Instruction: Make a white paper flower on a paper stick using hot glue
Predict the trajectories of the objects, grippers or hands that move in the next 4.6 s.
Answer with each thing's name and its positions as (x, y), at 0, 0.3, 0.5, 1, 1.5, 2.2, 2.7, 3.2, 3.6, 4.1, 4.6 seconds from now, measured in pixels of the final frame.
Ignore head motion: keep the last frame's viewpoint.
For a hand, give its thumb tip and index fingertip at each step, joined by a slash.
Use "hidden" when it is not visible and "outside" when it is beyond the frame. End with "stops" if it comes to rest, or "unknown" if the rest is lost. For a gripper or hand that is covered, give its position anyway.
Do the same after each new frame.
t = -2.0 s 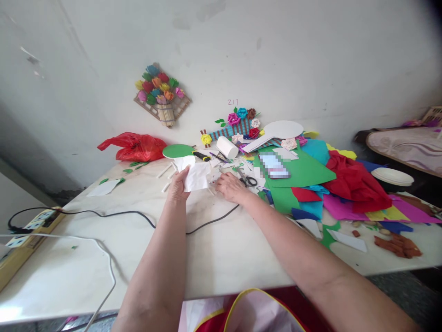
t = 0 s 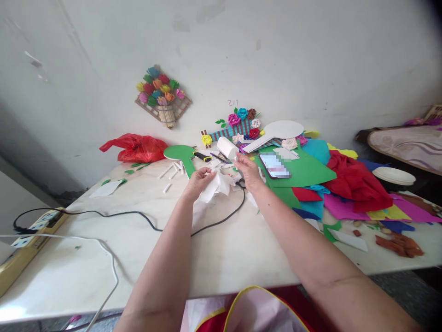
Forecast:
white tissue paper: (216, 185) (222, 194) (224, 195) (231, 189) (232, 190) (235, 199) (233, 194) (236, 193) (238, 196) stops
white paper stick: (229, 165) (221, 175) (221, 177) hidden hidden hidden hidden hidden hidden hidden hidden
left hand: (217, 173)/(213, 175) (224, 185)/(222, 187) (224, 184)/(221, 187) (221, 185)/(218, 185) (218, 177)/(213, 179) (221, 183)/(218, 181) stops
right hand: (234, 162)/(232, 163) (226, 179)/(223, 179) (223, 180)/(222, 179) (227, 171)/(227, 171) (230, 165)/(231, 166) (223, 173)/(223, 174) (221, 174)/(221, 175) (226, 172)/(225, 172) (223, 171)/(221, 170) (223, 173)/(220, 171) (222, 175)/(220, 174)

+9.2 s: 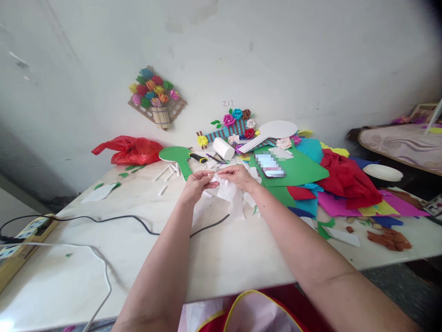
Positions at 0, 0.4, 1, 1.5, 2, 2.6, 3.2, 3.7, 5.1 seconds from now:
right hand: (219, 177)/(216, 174) (219, 178)/(216, 175) (219, 178)/(215, 177) (218, 175)/(219, 177) (219, 177)/(224, 182) (219, 180)/(220, 181) (219, 179)/(219, 178) (218, 178)/(217, 179) (217, 175)/(225, 182)

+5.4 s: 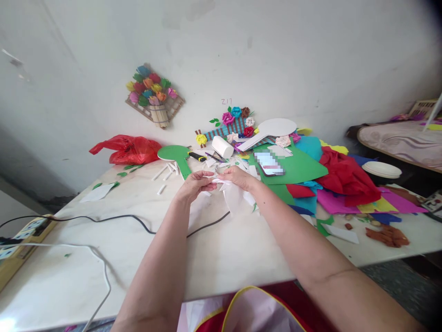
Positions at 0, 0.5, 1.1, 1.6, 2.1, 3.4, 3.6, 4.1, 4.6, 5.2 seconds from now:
white tissue paper: (230, 193) (232, 194) (234, 197) (236, 200) (226, 176) (208, 165) (208, 164) (209, 163) (210, 164) (204, 164)
white paper stick: hidden hidden hidden hidden (211, 187) (208, 175) (209, 174) (210, 174) (210, 175) (203, 174)
left hand: (213, 180)/(212, 175) (215, 180)/(214, 176) (218, 185)/(219, 182) (222, 193)/(222, 194) (213, 183)/(213, 184) (208, 170)/(211, 170) (209, 170)/(211, 170) (208, 171)/(211, 172) (209, 170)/(211, 172) (200, 168)/(202, 171)
right hand: (216, 177)/(226, 181) (217, 178)/(223, 183) (218, 183)/(225, 184) (218, 188)/(225, 189) (239, 153)/(227, 159) (208, 175)/(208, 182) (208, 174)/(211, 183) (210, 177)/(213, 187) (211, 178)/(213, 188) (224, 178)/(225, 175)

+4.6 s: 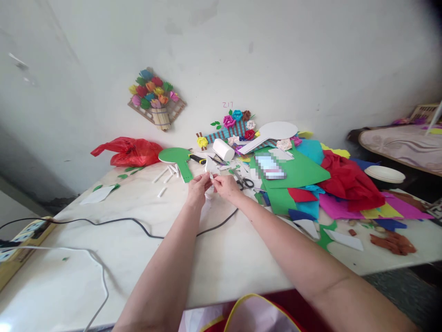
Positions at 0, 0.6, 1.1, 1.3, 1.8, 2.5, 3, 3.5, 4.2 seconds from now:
white tissue paper: (211, 167) (205, 167) (194, 164) (192, 163) (199, 161) (201, 161) (196, 162) (188, 162) (185, 164)
white paper stick: (211, 178) (204, 177) (205, 175) (204, 175) (210, 175) (210, 177) (206, 175) (201, 175) (198, 176)
white hot glue gun: (219, 177) (219, 177) (219, 177) (219, 177) (219, 177) (219, 177) (219, 177) (213, 177) (231, 162)
left hand: (210, 173)/(212, 175) (201, 171)/(203, 174) (203, 172)/(203, 173) (202, 171)/(203, 174) (207, 172)/(208, 174) (208, 173)/(209, 174) (205, 172)/(205, 174) (198, 172)/(199, 173) (194, 172)/(196, 174)
right hand: (212, 181)/(214, 191) (225, 181)/(226, 178) (235, 170)/(235, 171) (239, 170)/(237, 168) (260, 166)/(276, 161) (260, 167)/(272, 160) (260, 165)/(271, 158) (219, 185)/(221, 175) (228, 170)/(229, 171)

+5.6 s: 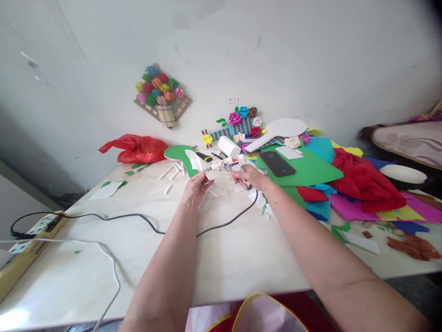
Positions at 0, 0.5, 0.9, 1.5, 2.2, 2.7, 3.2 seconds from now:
white tissue paper: (195, 160) (196, 160) (194, 160) (183, 162) (185, 164) (184, 166) (183, 167)
white paper stick: (207, 175) (208, 176) (206, 176) (199, 170) (200, 169) hidden hidden
white hot glue gun: (231, 165) (232, 165) (231, 165) (242, 158) (215, 159) hidden hidden
left hand: (205, 172)/(205, 174) (207, 172)/(207, 175) (205, 172)/(204, 175) (194, 167)/(197, 169) (196, 167)/(201, 166) unknown
right hand: (230, 173)/(236, 181) (229, 172)/(238, 179) (229, 174)/(238, 181) (233, 165)/(237, 169) (211, 163)/(206, 163) unknown

